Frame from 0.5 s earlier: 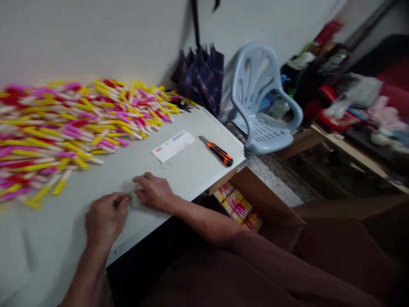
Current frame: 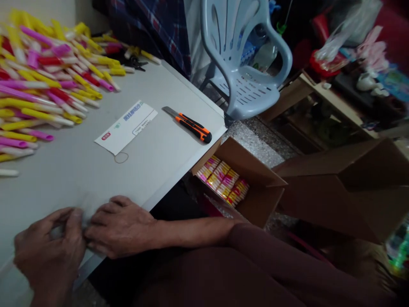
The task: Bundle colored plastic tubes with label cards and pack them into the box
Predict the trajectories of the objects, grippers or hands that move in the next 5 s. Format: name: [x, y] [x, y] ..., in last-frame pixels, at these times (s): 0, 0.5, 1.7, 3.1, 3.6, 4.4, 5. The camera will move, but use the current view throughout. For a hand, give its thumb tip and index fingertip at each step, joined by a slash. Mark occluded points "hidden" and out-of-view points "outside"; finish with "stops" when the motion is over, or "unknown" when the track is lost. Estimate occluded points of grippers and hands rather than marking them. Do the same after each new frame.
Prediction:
white printed label card: [126, 128] [126, 128] [133, 127] [125, 174] [124, 174] [123, 171] [119, 161]
clear plastic bag: [83, 220] [76, 221] [65, 217] [62, 220] [64, 219] [63, 220] [50, 223]
right hand: [85, 242]/[93, 234] [88, 240]/[87, 223] [129, 121]/[143, 100] [113, 168]/[133, 164] [113, 170]/[136, 169] [112, 165]/[136, 163] [102, 159]/[124, 158]

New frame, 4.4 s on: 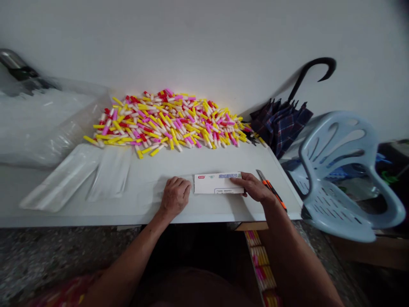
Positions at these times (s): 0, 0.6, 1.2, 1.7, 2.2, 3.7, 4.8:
white printed label card: [219, 183] [221, 177] [226, 176] [220, 183] [220, 185] [179, 186] [178, 187]
clear plastic bag: [185, 182] [182, 179] [182, 180] [182, 180] [182, 181] [160, 187] [161, 192]
yellow and white tube: hidden hidden hidden hidden hidden [197, 164] [196, 181]
left hand: [190, 185]/[190, 189] [186, 183]/[187, 188] [186, 184]/[186, 187] [185, 185]/[186, 188] [186, 185]/[187, 188] [181, 185]/[182, 188] [182, 183]/[185, 187]
right hand: [231, 179]/[236, 186] [229, 173]/[230, 179] [240, 175]/[242, 184] [237, 181]/[239, 188] [234, 181]/[238, 190] [190, 165]/[195, 167] [202, 184]/[201, 187]

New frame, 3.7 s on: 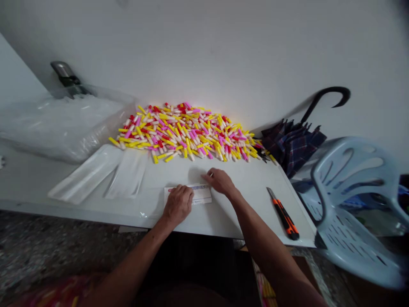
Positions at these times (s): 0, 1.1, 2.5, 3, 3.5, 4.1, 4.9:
white printed label card: [189, 194] [187, 195] [180, 196] [180, 196] [181, 196] [181, 197] [178, 198]
clear plastic bag: [171, 194] [172, 198] [165, 200] stops
yellow and white tube: [208, 175] [206, 191] hidden hidden hidden hidden hidden
yellow and white tube: hidden hidden hidden [195, 154] [218, 181] [198, 192] hidden
right hand: [201, 175]/[206, 178] [212, 195]/[211, 198] [197, 164]/[199, 163] [192, 157]/[195, 160] [219, 179]/[216, 182] [202, 194]/[201, 195] [194, 202]/[188, 188]

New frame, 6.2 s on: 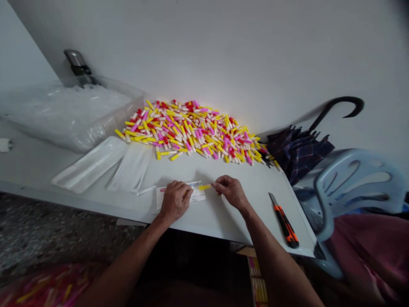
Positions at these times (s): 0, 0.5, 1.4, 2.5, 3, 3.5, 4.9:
yellow and white tube: [208, 187] [193, 192] hidden hidden hidden hidden hidden
yellow and white tube: hidden hidden hidden [190, 149] [209, 187] [209, 183] hidden
right hand: [211, 183]/[215, 186] [201, 198]/[199, 196] [190, 204]/[191, 179] [187, 150]/[188, 152] [208, 180]/[207, 174] [214, 192]/[213, 194] [204, 188]/[206, 188]

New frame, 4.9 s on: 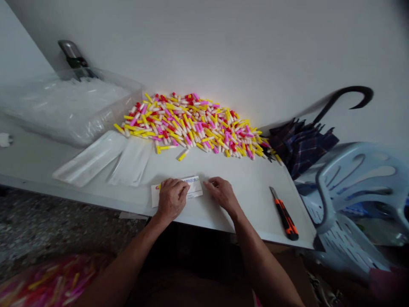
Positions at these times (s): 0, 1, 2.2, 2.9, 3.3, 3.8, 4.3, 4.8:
yellow and white tube: [183, 155] [184, 154] [192, 183] hidden hidden hidden hidden hidden
pink and white tube: hidden hidden hidden hidden hidden hidden [212, 146] [217, 161]
right hand: [203, 182]/[206, 183] [193, 152]/[190, 149] [198, 185]/[196, 188] [193, 193]/[190, 179] [192, 196]/[189, 175] [191, 194]/[185, 177] [211, 145]/[212, 152] [216, 160]/[218, 167]

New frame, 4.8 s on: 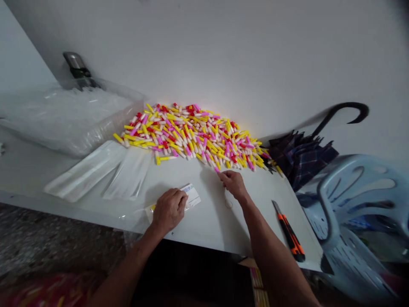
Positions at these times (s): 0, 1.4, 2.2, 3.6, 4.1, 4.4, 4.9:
clear plastic bag: [155, 217] [158, 213] [161, 212] [163, 210] [163, 211] stops
pink and white tube: [219, 173] [216, 192] [193, 199] hidden hidden hidden hidden
red and white tube: hidden hidden hidden [239, 163] [207, 198] [196, 200] [193, 203]
left hand: [186, 196]/[185, 200] [186, 196]/[186, 201] [191, 198]/[191, 202] stops
right hand: [217, 172]/[219, 179] [215, 194]/[215, 195] [201, 203]/[200, 199] [236, 163]/[237, 165] [212, 199]/[213, 202] [200, 202]/[200, 207] [201, 207]/[198, 211]

